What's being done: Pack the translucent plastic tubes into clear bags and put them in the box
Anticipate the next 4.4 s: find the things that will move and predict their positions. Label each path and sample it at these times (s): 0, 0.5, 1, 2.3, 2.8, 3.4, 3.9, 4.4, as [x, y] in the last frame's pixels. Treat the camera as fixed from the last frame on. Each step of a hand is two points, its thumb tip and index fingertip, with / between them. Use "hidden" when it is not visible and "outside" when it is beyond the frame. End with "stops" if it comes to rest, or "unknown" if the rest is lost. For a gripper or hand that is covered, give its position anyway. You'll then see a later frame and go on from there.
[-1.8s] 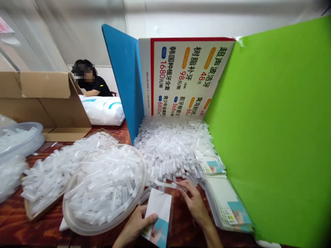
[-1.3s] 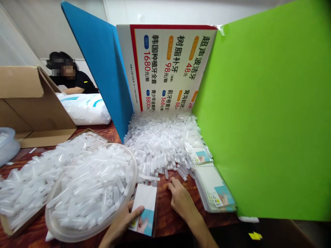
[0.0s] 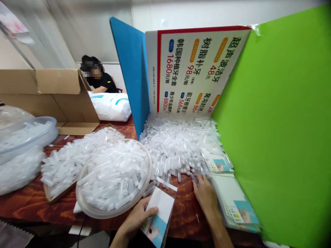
clear bag with white and teal card: [159, 215] [155, 209] [143, 216] [172, 228] hidden hidden hidden hidden
clear bag with white and teal card: [234, 201] [234, 201] [234, 201] [234, 201] [234, 201] [234, 201] [241, 205] [157, 204]
left hand: [159, 209]/[163, 203] [149, 216]/[159, 211] [139, 231]/[149, 206] [171, 204]/[172, 212] unknown
right hand: [194, 178]/[192, 175] [162, 191]/[161, 191] [141, 162]/[140, 160] [191, 194]/[174, 202] unknown

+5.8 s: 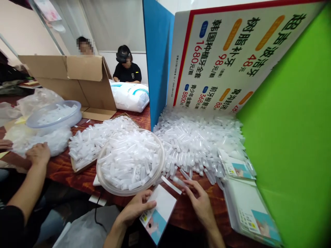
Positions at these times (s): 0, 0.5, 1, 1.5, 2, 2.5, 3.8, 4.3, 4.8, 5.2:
clear bag with white and teal card: [159, 212] [156, 214] [152, 212] [170, 216] outside hidden hidden hidden hidden hidden
clear bag with white and teal card: [252, 211] [252, 211] [252, 211] [252, 211] [252, 211] [252, 211] [165, 204] [163, 221] [158, 212] [154, 216]
left hand: [157, 203]/[159, 201] [152, 214]/[154, 205] [147, 217]/[148, 204] [171, 209]/[171, 204] [181, 201]/[179, 205] [174, 195]/[174, 202] [166, 205]/[166, 203] [165, 220]/[173, 210] [158, 208]/[166, 197] [156, 217]/[165, 207]
right hand: [184, 185]/[181, 182] [158, 183]/[162, 188] [161, 154]/[157, 152] [185, 197]/[183, 197] outside unknown

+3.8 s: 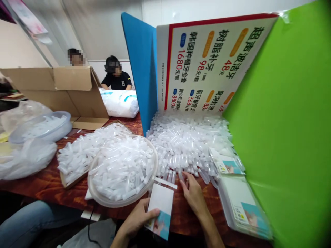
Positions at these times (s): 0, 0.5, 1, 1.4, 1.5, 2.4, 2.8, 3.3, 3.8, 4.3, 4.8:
clear bag with white and teal card: [161, 209] [159, 227] [154, 219] [150, 223] [150, 222] [156, 211] [179, 224] outside hidden hidden hidden
clear bag with white and teal card: [243, 205] [243, 205] [243, 205] [243, 205] [243, 205] [243, 205] [243, 205] [243, 205] [243, 205] [250, 208] [157, 209]
left hand: [161, 210]/[162, 207] [160, 226]/[169, 214] [153, 214]/[161, 202] [151, 224]/[160, 212] [147, 227]/[157, 211] [155, 207]/[165, 195] [185, 226]/[189, 215] [199, 229]/[196, 220] [174, 226]/[175, 225] [163, 208]/[166, 211] [154, 204]/[158, 204]
right hand: [181, 178]/[180, 172] [166, 202]/[165, 205] [177, 183]/[175, 178] [159, 203]/[160, 205] [155, 184]/[158, 188] [173, 183]/[178, 180] [212, 205]/[189, 205] outside outside/[271, 232] [268, 245]/[263, 230] [180, 189]/[172, 183]

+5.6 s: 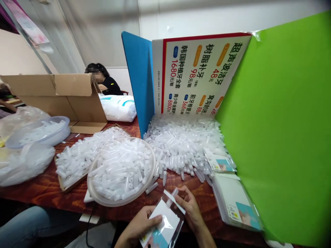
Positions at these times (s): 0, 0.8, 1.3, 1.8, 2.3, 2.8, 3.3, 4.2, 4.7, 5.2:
clear bag with white and teal card: [163, 224] [160, 230] [156, 227] [151, 226] [151, 228] [144, 232] [161, 231] [164, 235] outside outside
translucent plastic tube: hidden hidden hidden hidden hidden hidden hidden [184, 202] [188, 243] [197, 232]
left hand: [162, 217]/[168, 219] [161, 223]/[167, 223] [159, 223]/[162, 224] [146, 196]/[156, 209] [145, 202]/[155, 212] [140, 231]/[147, 205] [163, 230]/[168, 215] [166, 238]/[172, 210] [165, 239]/[165, 235] [165, 234]/[165, 231]
right hand: [175, 195]/[178, 192] [167, 200]/[170, 199] [162, 193]/[158, 194] [166, 180]/[165, 177] [156, 186]/[157, 191] [133, 175]/[134, 172] [172, 219]/[168, 197] [187, 199]/[186, 190] [190, 244]/[175, 231] [194, 232]/[181, 212]

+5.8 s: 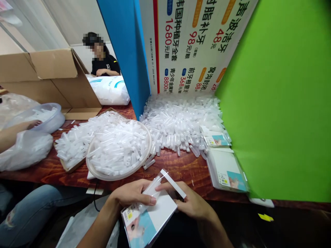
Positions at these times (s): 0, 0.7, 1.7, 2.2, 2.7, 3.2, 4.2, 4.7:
clear bag with white and teal card: [150, 211] [153, 210] [157, 199] [174, 190] hidden hidden hidden hidden
clear bag with white and teal card: [228, 170] [228, 170] [228, 170] [228, 170] [228, 170] [230, 170] [139, 203] [149, 203]
translucent plastic tube: [182, 188] [176, 179] hidden hidden hidden hidden hidden hidden
left hand: [156, 205]/[162, 201] [160, 201]/[165, 196] [161, 179]/[167, 186] [171, 183]/[175, 187] [169, 174]/[170, 179] [168, 180]/[171, 184] [133, 199]/[134, 203] [144, 196]/[146, 201]
right hand: [172, 204]/[156, 190] [177, 178]/[181, 169] [181, 173]/[164, 171] [177, 186]/[173, 184] unknown

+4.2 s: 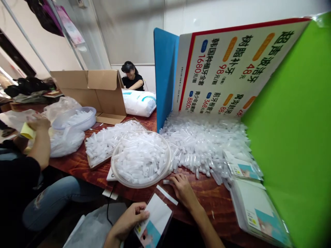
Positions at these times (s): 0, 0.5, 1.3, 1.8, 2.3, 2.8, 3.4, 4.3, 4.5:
clear bag with white and teal card: [154, 220] [165, 224] [157, 219] [152, 223] [144, 223] [169, 228] [175, 226] hidden hidden
left hand: [151, 213]/[149, 218] [162, 214]/[161, 221] [158, 218]/[163, 204] [150, 225]/[159, 207] [144, 228]/[152, 200] [173, 233]/[175, 212] [183, 235]/[181, 207] [190, 211]/[186, 209] [189, 213]/[186, 211]
right hand: [172, 183]/[167, 181] [180, 200]/[183, 199] [169, 182]/[168, 176] [155, 181]/[151, 182] [157, 171]/[151, 167] [182, 204]/[179, 200] [190, 211]/[178, 202] unknown

